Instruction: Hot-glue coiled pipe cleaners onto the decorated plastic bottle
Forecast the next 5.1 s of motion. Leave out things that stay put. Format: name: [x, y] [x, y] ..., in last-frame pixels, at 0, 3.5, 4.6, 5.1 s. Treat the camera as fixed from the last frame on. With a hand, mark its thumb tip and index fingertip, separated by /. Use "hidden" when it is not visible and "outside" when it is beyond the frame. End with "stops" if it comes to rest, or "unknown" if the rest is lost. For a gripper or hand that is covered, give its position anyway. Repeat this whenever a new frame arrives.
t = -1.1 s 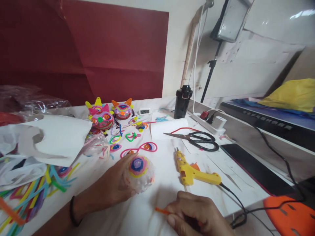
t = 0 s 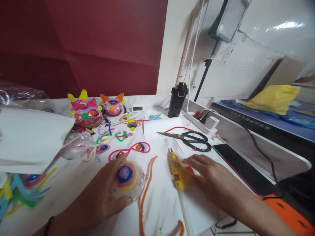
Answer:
yellow hot glue gun: [183, 173] hidden hidden [178, 195]
left hand: [124, 194]/[124, 157] [120, 198]/[119, 157] [121, 201]/[119, 158] [121, 198]/[120, 157]

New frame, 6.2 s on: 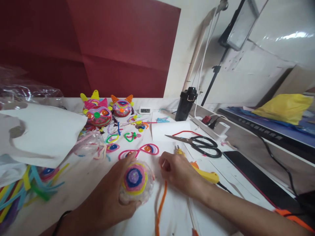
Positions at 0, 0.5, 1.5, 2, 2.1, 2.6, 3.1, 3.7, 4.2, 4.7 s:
orange pipe cleaner: [160, 206] [170, 194] [163, 175] [179, 199] [178, 199] [173, 207] [150, 213] [146, 214] [147, 213] [147, 211]
left hand: [131, 195]/[134, 156] [132, 201]/[136, 159] [133, 204]/[143, 167] [133, 205]/[147, 170] [132, 205]/[147, 172] [132, 202]/[147, 172] [134, 196]/[146, 172] [130, 201]/[143, 169] [133, 200]/[145, 172] [138, 205]/[143, 172]
right hand: [167, 173]/[158, 168] [159, 180]/[154, 167] [164, 178]/[154, 180] [160, 184]/[150, 186] [160, 185]/[151, 190] [152, 183]/[150, 193] [148, 193]/[143, 203] [146, 193]/[143, 201] [147, 195]/[143, 200] [148, 193]/[143, 197]

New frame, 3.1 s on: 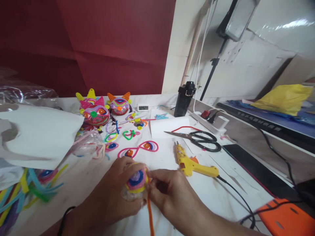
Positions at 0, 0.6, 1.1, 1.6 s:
left hand: [134, 193]/[146, 170] [130, 198]/[142, 167] [133, 198]/[144, 169] [139, 202]/[143, 169]

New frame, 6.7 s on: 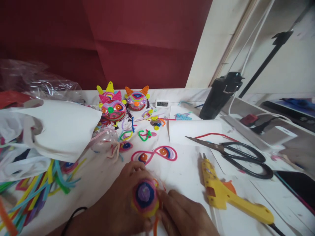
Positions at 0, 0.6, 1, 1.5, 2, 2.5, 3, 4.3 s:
decorated plastic bottle with colored rings: [146, 196] [148, 193] [148, 200] [153, 192] stops
yellow hot glue gun: [225, 196] [225, 196] [225, 196] [225, 196] [225, 196] [215, 188] [211, 184] [218, 228]
orange pipe cleaner: [156, 224] outside outside outside [170, 194] [205, 223] [204, 228] outside
left hand: [152, 227]/[156, 187] [152, 214]/[154, 183] [150, 227]/[156, 187] [152, 207]/[152, 180] [151, 210]/[161, 171] [153, 208]/[161, 173] stops
right hand: [162, 209]/[153, 194] [166, 208]/[156, 208] [167, 221]/[155, 210] [174, 196]/[164, 198] [170, 201]/[164, 204] [235, 205]/[215, 186] [229, 199]/[216, 180] outside

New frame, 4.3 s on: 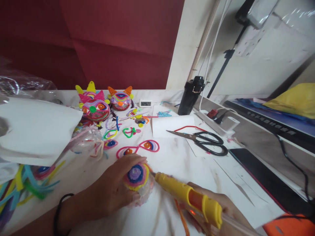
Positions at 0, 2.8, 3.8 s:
yellow hot glue gun: [190, 196] [185, 211] [189, 199]
orange pipe cleaner: [181, 214] hidden [190, 221]
right hand: [207, 230]/[182, 210] [195, 232]/[184, 226] [200, 220]/[183, 204]

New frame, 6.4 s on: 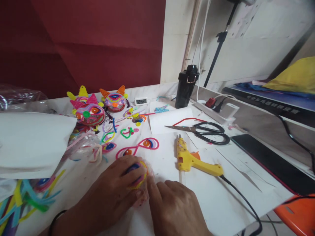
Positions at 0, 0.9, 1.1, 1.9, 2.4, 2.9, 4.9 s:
decorated plastic bottle with colored rings: [137, 178] [136, 177] [135, 180] [138, 185] [138, 186] [139, 188] [140, 189]
yellow hot glue gun: [193, 162] [193, 162] [193, 162] [193, 162] [193, 162] [193, 162] [186, 197]
orange pipe cleaner: [146, 168] hidden hidden [148, 173] [148, 176] [161, 189] [183, 214]
left hand: [138, 188]/[149, 178] [136, 193]/[149, 190] [131, 191]/[150, 184] [137, 199]/[149, 178] [142, 206]/[146, 169] [140, 202]/[147, 170] [139, 205]/[146, 168]
right hand: [161, 193]/[147, 180] [154, 202]/[139, 187] [153, 198]/[143, 190] [151, 195]/[142, 181] [153, 198]/[144, 190] [169, 188]/[158, 177] [200, 220]/[185, 194]

